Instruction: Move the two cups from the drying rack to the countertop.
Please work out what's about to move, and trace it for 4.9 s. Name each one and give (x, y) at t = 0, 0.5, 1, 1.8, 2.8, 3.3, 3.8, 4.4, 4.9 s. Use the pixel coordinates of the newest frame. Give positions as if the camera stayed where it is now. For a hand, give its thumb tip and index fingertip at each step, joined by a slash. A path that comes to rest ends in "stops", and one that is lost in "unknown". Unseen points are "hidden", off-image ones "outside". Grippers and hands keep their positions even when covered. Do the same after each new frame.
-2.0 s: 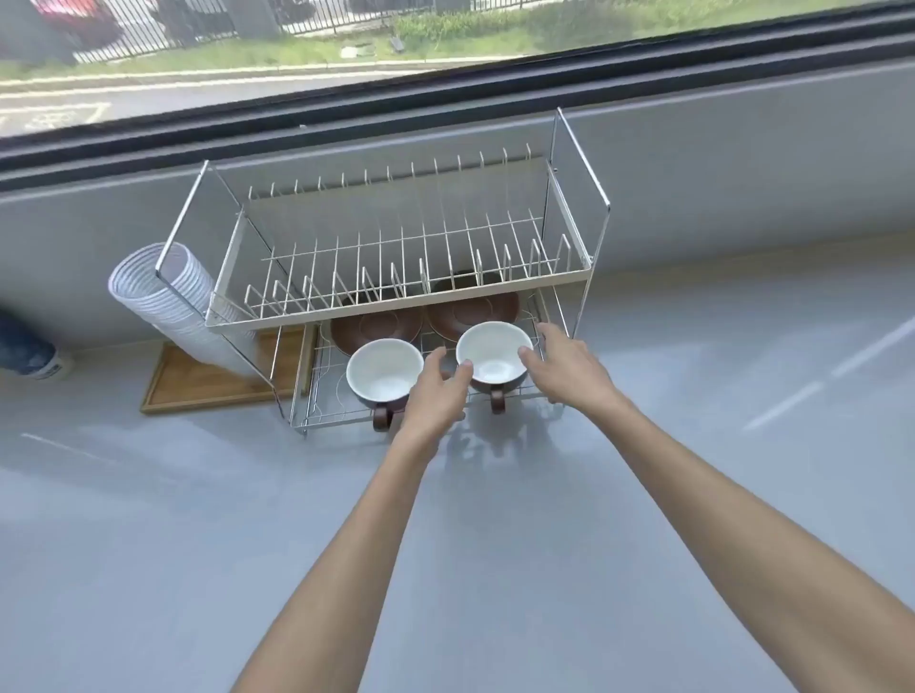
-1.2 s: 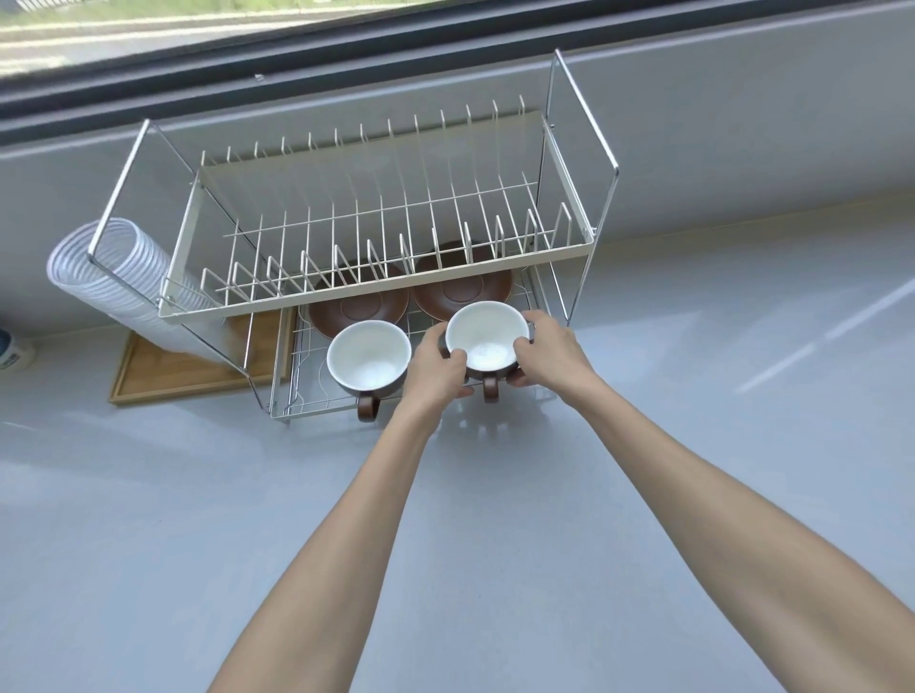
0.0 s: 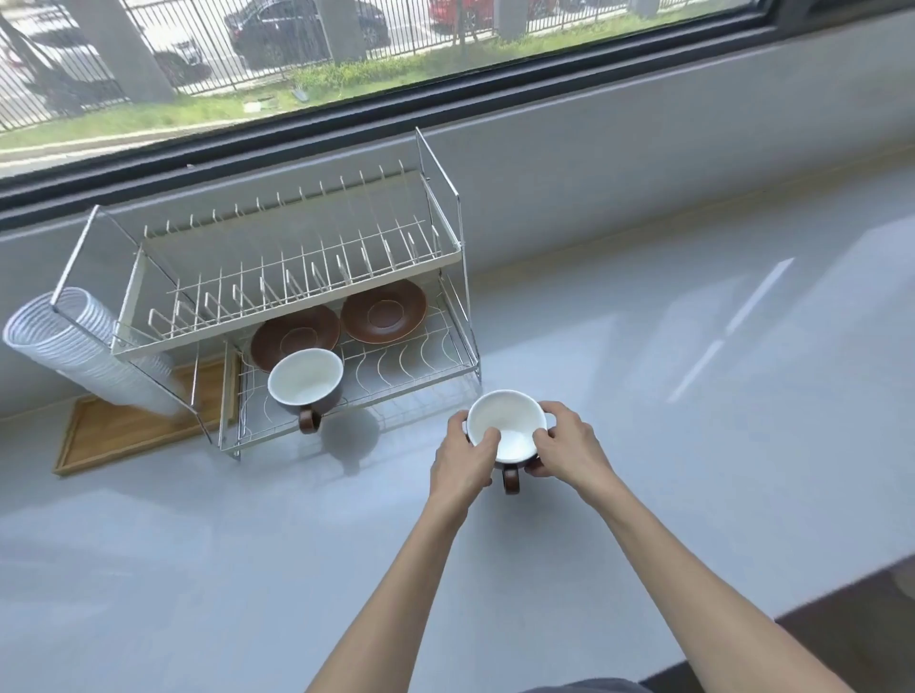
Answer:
brown cup with white inside: (508, 429) (572, 439) (580, 435) stops
brown cup with white inside: (306, 380) (306, 380) (306, 380) (306, 380) (306, 380) (305, 378) (305, 381) (334, 394) (410, 431)
left hand: (493, 434)/(479, 414) (562, 450)/(547, 423) (573, 451)/(555, 418) (491, 458)/(483, 434) (271, 383)/(261, 376) (276, 381)/(275, 373) (282, 390)/(279, 377) (318, 396)/(306, 391) (390, 429)/(380, 423)
right hand: (549, 436)/(535, 410) (614, 451)/(600, 423) (619, 442)/(607, 417) (545, 412)/(550, 407) (335, 372)/(338, 358) (328, 372)/(341, 351) (327, 368)/(331, 373) (348, 376)/(356, 386) (425, 411)/(430, 415)

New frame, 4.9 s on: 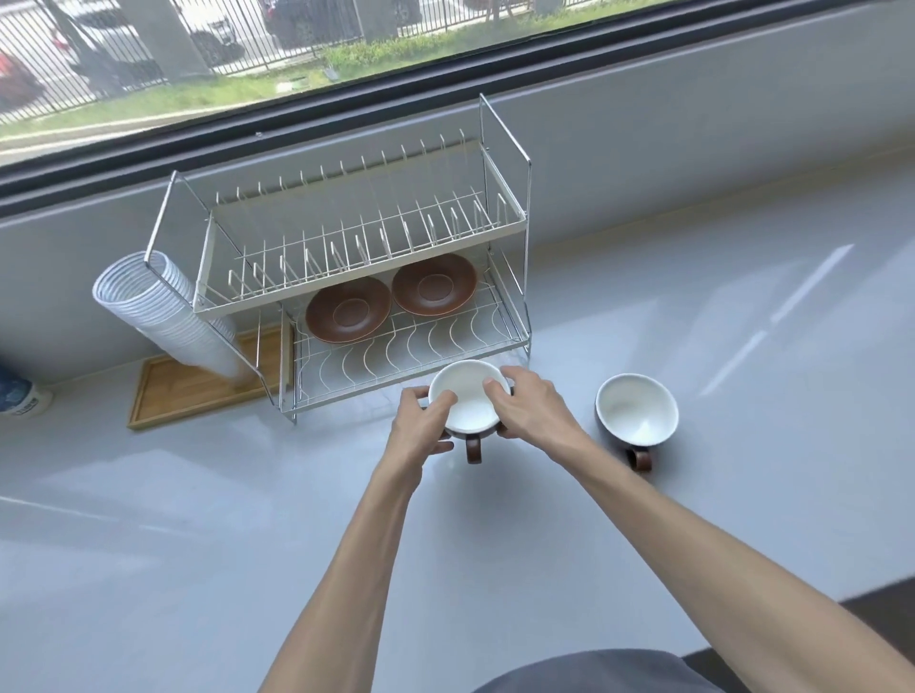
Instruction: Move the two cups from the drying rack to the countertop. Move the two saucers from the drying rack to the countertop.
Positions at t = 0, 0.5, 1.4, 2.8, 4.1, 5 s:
brown cup with white inside: (469, 399) (532, 418) (541, 429) stops
brown saucer: (435, 284) (435, 284) (435, 284) (435, 284) (439, 297) (435, 352)
left hand: (449, 396)/(437, 391) (511, 412)/(497, 409) (524, 420)/(507, 418) (433, 300)/(412, 288) (428, 291)/(381, 268) (387, 373)/(396, 329)
right hand: (487, 379)/(488, 385) (553, 401)/(561, 394) (561, 412)/(571, 402) (453, 290)/(461, 268) (467, 288)/(474, 273) (485, 326)/(476, 328)

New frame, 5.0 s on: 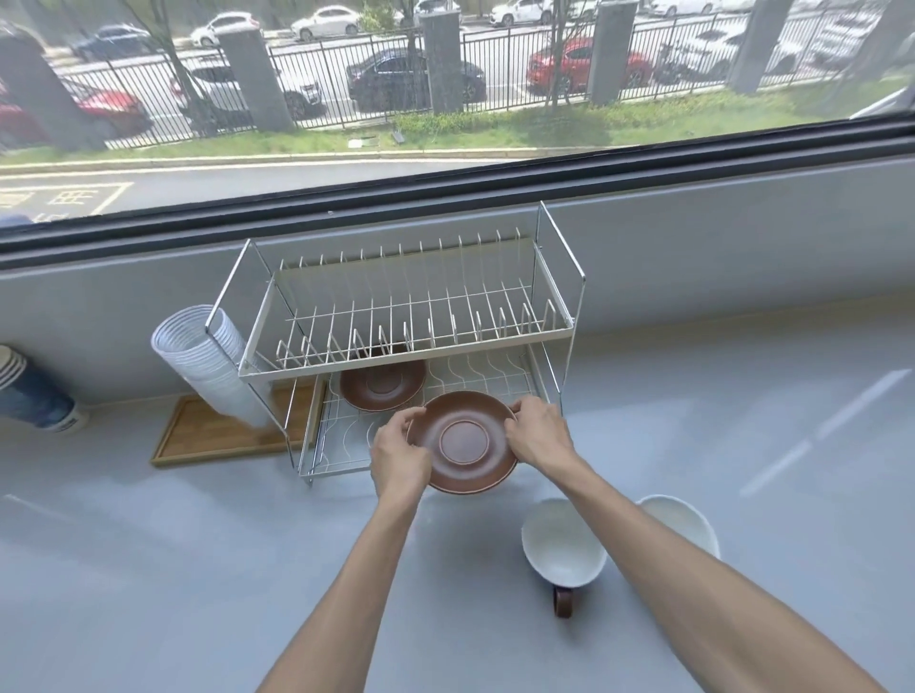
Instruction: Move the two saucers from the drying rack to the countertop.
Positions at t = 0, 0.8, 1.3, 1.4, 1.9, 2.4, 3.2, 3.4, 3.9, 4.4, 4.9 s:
brown saucer: (463, 443) (540, 605) outside outside stops
left hand: (411, 459)/(427, 413) (483, 580)/(496, 559) (633, 686)/(636, 667) outside/(649, 681) outside/(656, 685) outside/(646, 676) (481, 522)/(480, 483) (418, 472)/(413, 435) (366, 407)/(355, 384) (361, 386)/(347, 383) (374, 380)/(360, 365)
right hand: (518, 423)/(507, 421) (606, 583)/(595, 562) outside/(734, 690) outside outside outside (550, 493)/(551, 464) (497, 461)/(495, 435) (412, 403)/(416, 393) (399, 374)/(424, 365) (420, 378)/(419, 387)

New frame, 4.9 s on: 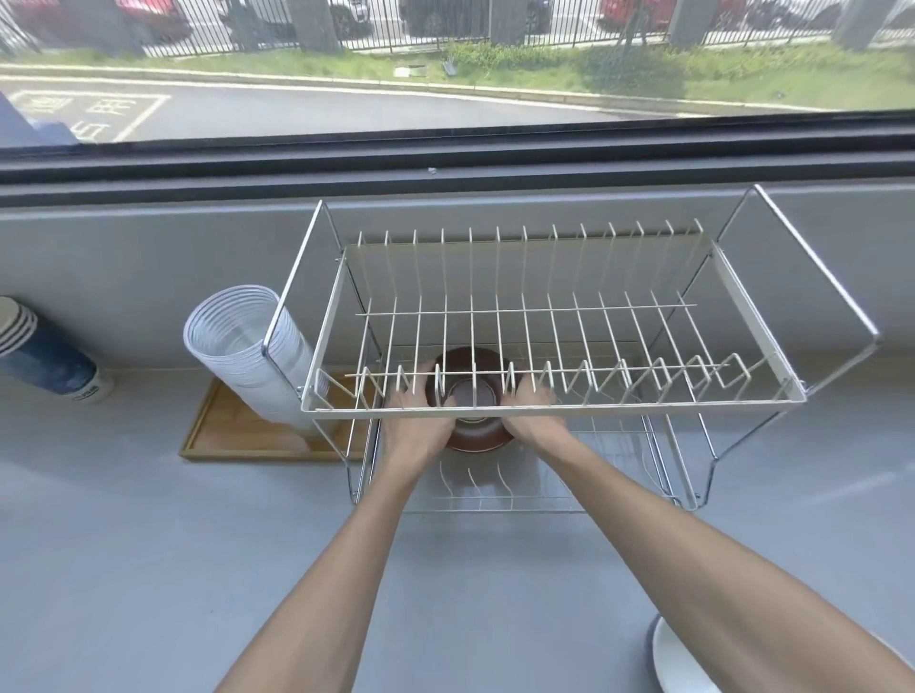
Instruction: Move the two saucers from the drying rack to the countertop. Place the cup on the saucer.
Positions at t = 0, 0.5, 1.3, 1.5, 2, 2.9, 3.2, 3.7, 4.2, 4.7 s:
brown saucer: (473, 399) (499, 462) (539, 666) outside outside outside stops
left hand: (458, 400)/(438, 372) (473, 456)/(461, 427) (499, 674)/(491, 623) outside outside outside outside outside outside/(813, 636) outside/(787, 629)
right hand: (514, 401)/(511, 411) (575, 460)/(552, 450) (638, 668)/(608, 632) outside/(621, 691) outside outside outside outside outside outside/(899, 672)

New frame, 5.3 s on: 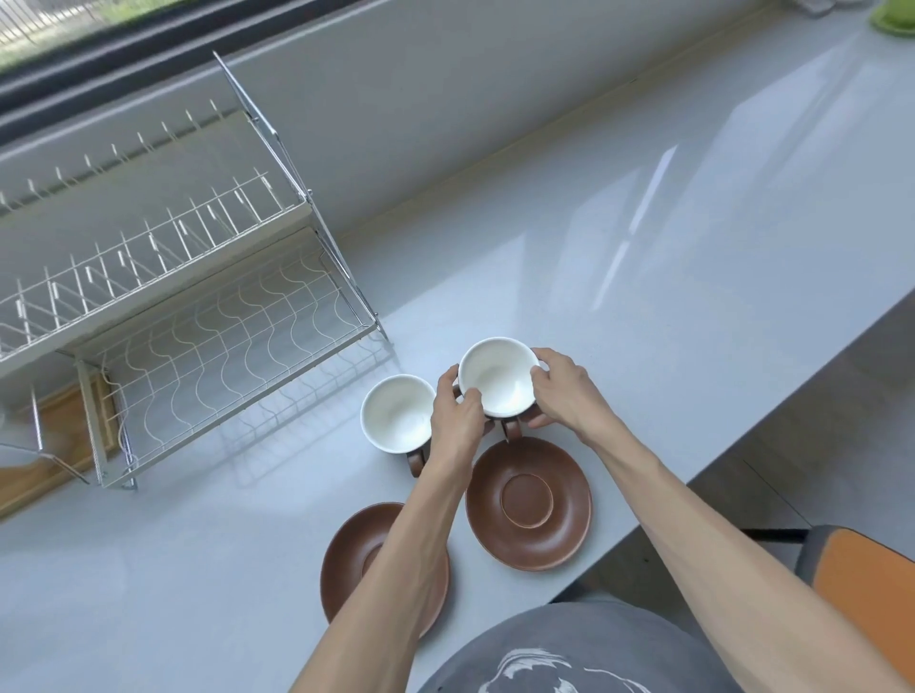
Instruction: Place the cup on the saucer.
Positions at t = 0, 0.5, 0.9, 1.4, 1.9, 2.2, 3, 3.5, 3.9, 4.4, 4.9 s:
brown cup with white inside: (500, 379) (520, 452) (531, 501) stops
brown cup with white inside: (399, 416) (399, 416) (399, 416) (399, 416) (399, 416) (399, 416) (403, 415) (403, 417) (395, 434) (377, 499) (379, 553)
left hand: (472, 398)/(465, 367) (485, 458)/(490, 435) (486, 505)/(491, 476) (489, 514)/(494, 484) (491, 505)/(497, 480) (468, 487)/(477, 467) (382, 430)/(360, 393) (370, 437)/(366, 402) (356, 459)/(355, 418) (336, 525)/(329, 480) (334, 578)/(329, 533)
right hand: (543, 369)/(525, 355) (569, 445)/(549, 418) (579, 494)/(554, 465) (579, 503)/(560, 476) (571, 485)/(561, 468) (548, 445)/(547, 424) (425, 409)/(409, 371) (441, 399)/(429, 380) (435, 417)/(421, 394) (419, 484)/(407, 451) (420, 536)/(406, 505)

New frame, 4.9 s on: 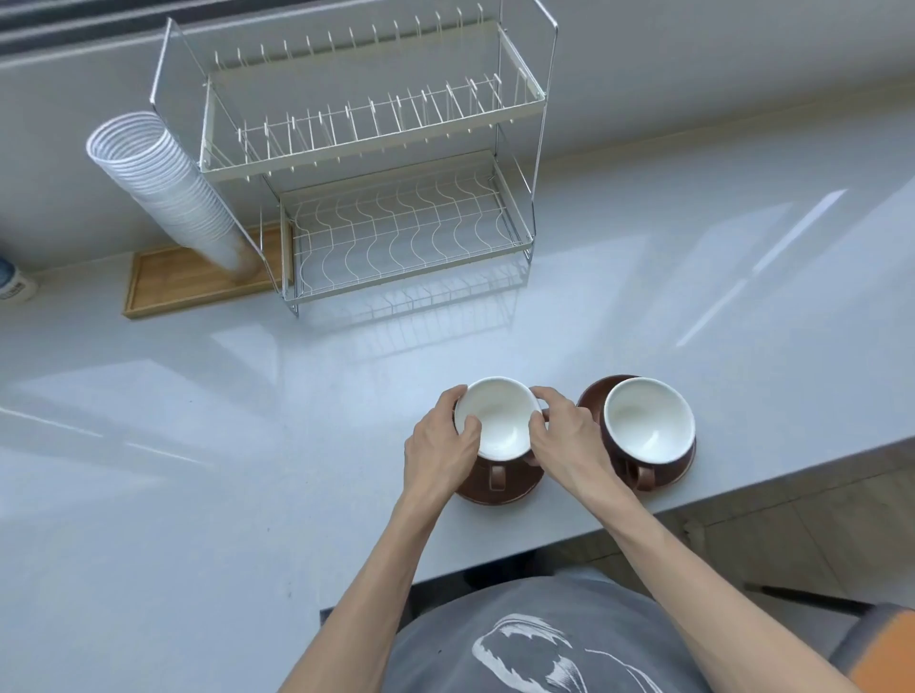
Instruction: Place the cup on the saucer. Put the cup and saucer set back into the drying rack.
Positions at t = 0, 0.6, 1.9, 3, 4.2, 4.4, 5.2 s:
brown cup with white inside: (497, 420) (488, 436) (488, 418) (475, 281) (450, 180) (450, 181) (453, 173)
brown saucer: (495, 453) (495, 453) (489, 432) (479, 308) (456, 209) (456, 211) (456, 201)
left hand: (467, 416)/(465, 386) (460, 438)/(459, 409) (453, 404)/(461, 398) (439, 274)/(444, 272) (426, 181)/(422, 196) (427, 181)/(424, 195) (429, 184)/(430, 192)
right hand: (540, 416)/(527, 393) (530, 430)/(517, 407) (528, 393)/(515, 399) (508, 252)/(499, 262) (481, 172)/(476, 177) (481, 175)/(475, 177) (485, 169)/(490, 192)

